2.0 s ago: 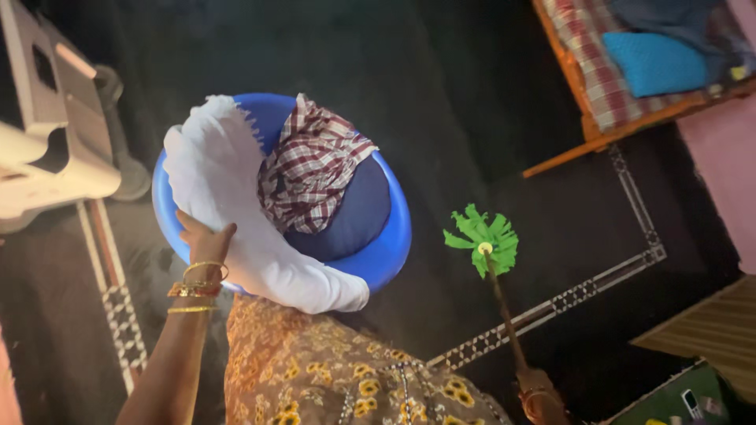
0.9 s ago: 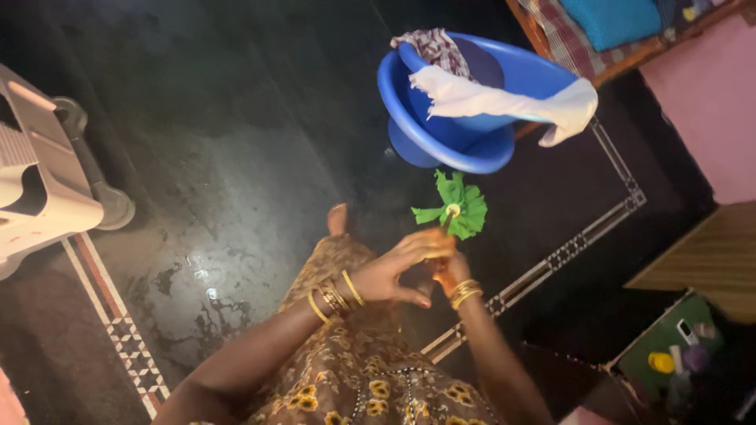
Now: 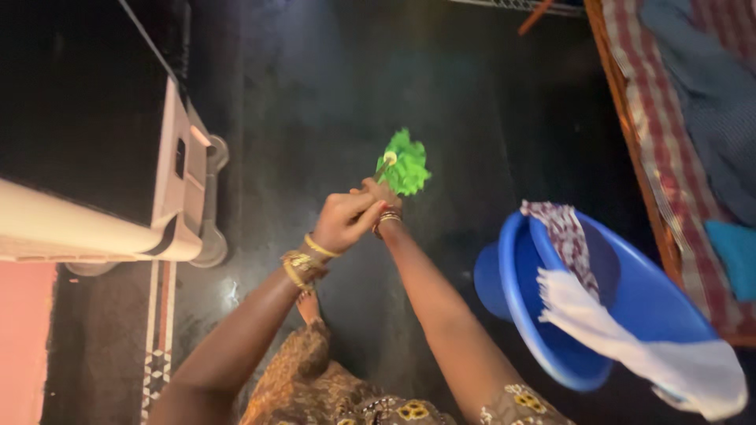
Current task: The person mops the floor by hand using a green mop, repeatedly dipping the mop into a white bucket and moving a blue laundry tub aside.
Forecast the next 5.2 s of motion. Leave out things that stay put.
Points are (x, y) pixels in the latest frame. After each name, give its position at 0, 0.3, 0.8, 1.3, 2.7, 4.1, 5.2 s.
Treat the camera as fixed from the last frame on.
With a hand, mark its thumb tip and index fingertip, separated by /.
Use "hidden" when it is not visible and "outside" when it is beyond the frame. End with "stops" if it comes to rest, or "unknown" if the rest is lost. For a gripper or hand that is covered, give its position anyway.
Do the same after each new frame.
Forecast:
green mop with wooden handle: (396, 162) (368, 111) (387, 208) (385, 86) (409, 31) outside outside
left hand: (383, 208)/(371, 218) (360, 116)/(345, 123) (310, 13)/(337, 57) outside outside outside outside
right hand: (352, 191)/(362, 191) (346, 150)/(353, 144) (346, 187)/(361, 176) (349, 69)/(354, 73) (385, 36)/(389, 47) outside outside

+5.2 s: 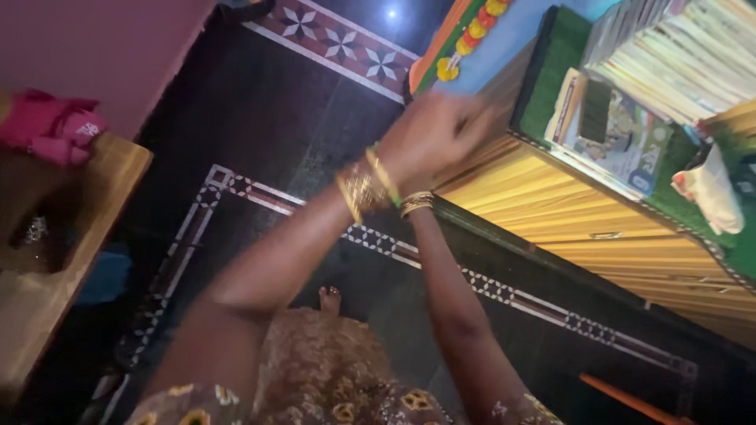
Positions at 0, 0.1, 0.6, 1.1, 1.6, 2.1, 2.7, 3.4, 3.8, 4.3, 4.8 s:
green mop with wooden handle: (393, 201) (372, 202) (336, 154) (319, 22) (288, 157) outside (249, 14) (91, 24) (136, 88) (201, 181) (254, 247)
left hand: (490, 125)/(470, 133) (527, 87)/(495, 95) (485, 12)/(451, 17) outside outside outside outside outside outside outside (333, 148)/(307, 153)
right hand: (420, 165)/(416, 147) (399, 163)/(395, 138) (366, 101)/(372, 72) (357, 51)/(362, 30) (327, 112)/(336, 118) (289, 20)/(293, 9) (274, 48)/(275, 49) (214, 2)/outside outside (238, 113)/(254, 117) (295, 166)/(306, 164)

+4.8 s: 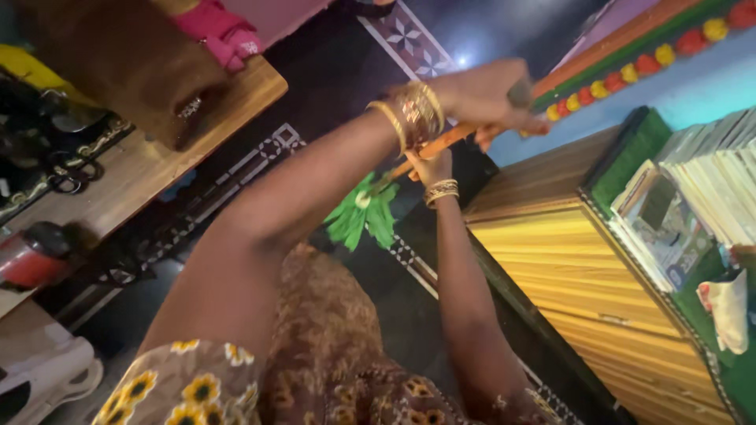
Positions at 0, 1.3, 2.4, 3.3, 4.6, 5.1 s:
green mop with wooden handle: (366, 201) outside (220, 416) outside outside outside
left hand: (542, 135)/(499, 134) outside outside outside outside outside
right hand: (402, 152)/(410, 155) (204, 309)/(206, 285) (292, 372)/(303, 346) outside outside outside

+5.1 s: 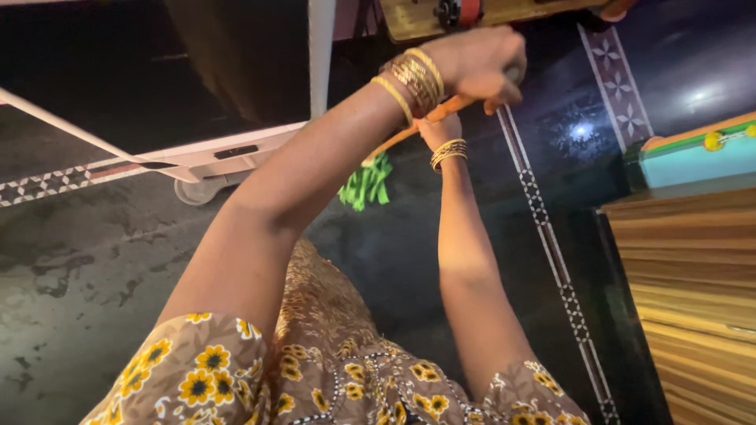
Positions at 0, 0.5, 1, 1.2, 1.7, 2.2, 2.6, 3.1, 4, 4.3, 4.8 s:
green mop with wooden handle: (367, 172) (469, 164) (390, 300) (369, 309) (530, 237) (520, 266) (337, 348) (360, 302) (625, 273) (591, 330) (347, 410)
left hand: (507, 100)/(487, 105) (470, 240)/(480, 228) (548, 284)/(470, 265) (583, 319)/(515, 304) (534, 333)/(530, 318) (514, 344)/(505, 315) (520, 387)/(478, 350) (581, 326)/(547, 314) (567, 324)/(562, 304) (578, 365)/(578, 342) outside
right hand: (418, 112)/(417, 119) (447, 178)/(444, 178) (385, 238)/(388, 238) (386, 245)/(391, 245) (497, 253)/(503, 242) (488, 261)/(496, 259) (375, 283)/(380, 288) (411, 244)/(410, 250) (559, 277)/(556, 272) (530, 297)/(537, 298) (359, 329)/(360, 331)

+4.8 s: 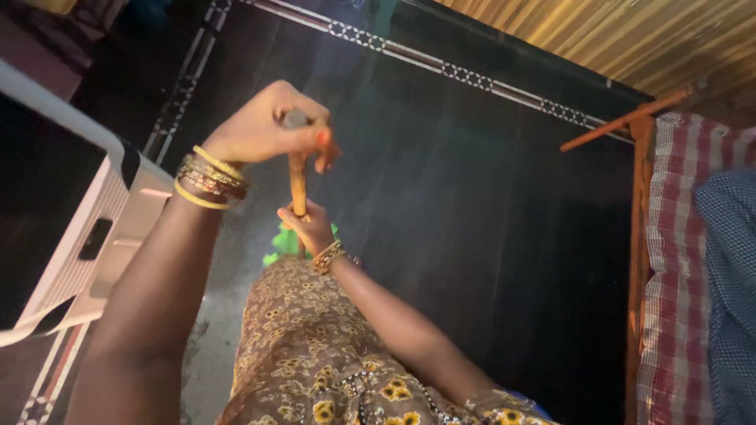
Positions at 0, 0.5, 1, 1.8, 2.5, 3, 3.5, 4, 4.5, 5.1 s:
green mop with wooden handle: (295, 236) (315, 228) (396, 185) outside (270, 388) outside outside outside outside outside
left hand: (330, 149)/(319, 155) (406, 192)/(381, 196) (397, 251)/(384, 240) outside outside outside outside outside outside outside
right hand: (283, 208)/(289, 211) (329, 186)/(334, 181) (380, 194)/(381, 187) (350, 387)/(359, 387) (392, 372)/(371, 386) outside outside outside outside outside

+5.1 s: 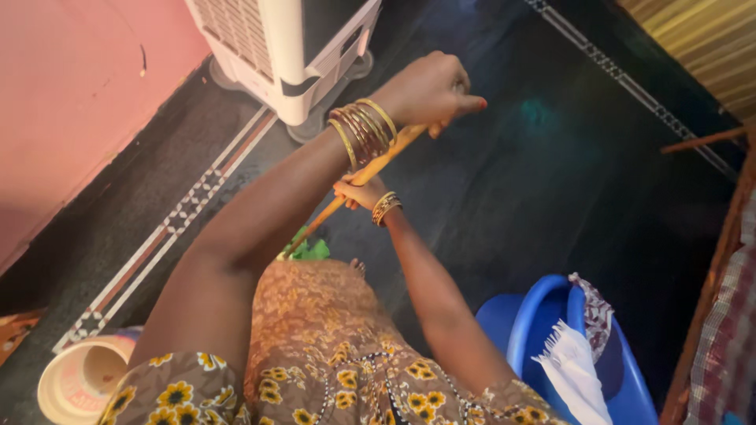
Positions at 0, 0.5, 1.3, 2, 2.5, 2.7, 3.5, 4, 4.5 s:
green mop with wooden handle: (302, 240) (451, 124) (370, 268) (394, 280) (525, 245) (518, 298) (546, 216) (521, 40) (405, 64)
left hand: (482, 100)/(444, 120) (542, 189)/(519, 172) (526, 210)/(490, 206) (604, 321)/(552, 291) (628, 270)/(594, 248) (668, 271)/(620, 253) (677, 177)/(633, 166) (586, 116)/(567, 120) (640, 65)/(603, 76)
right hand: (333, 186)/(337, 195) (465, 145)/(461, 149) (376, 222)/(385, 219) (414, 233)/(419, 230) (501, 223)/(520, 222) (496, 267)/(502, 268) (538, 195)/(545, 197) (486, 105)/(494, 103) (424, 129)/(425, 130)

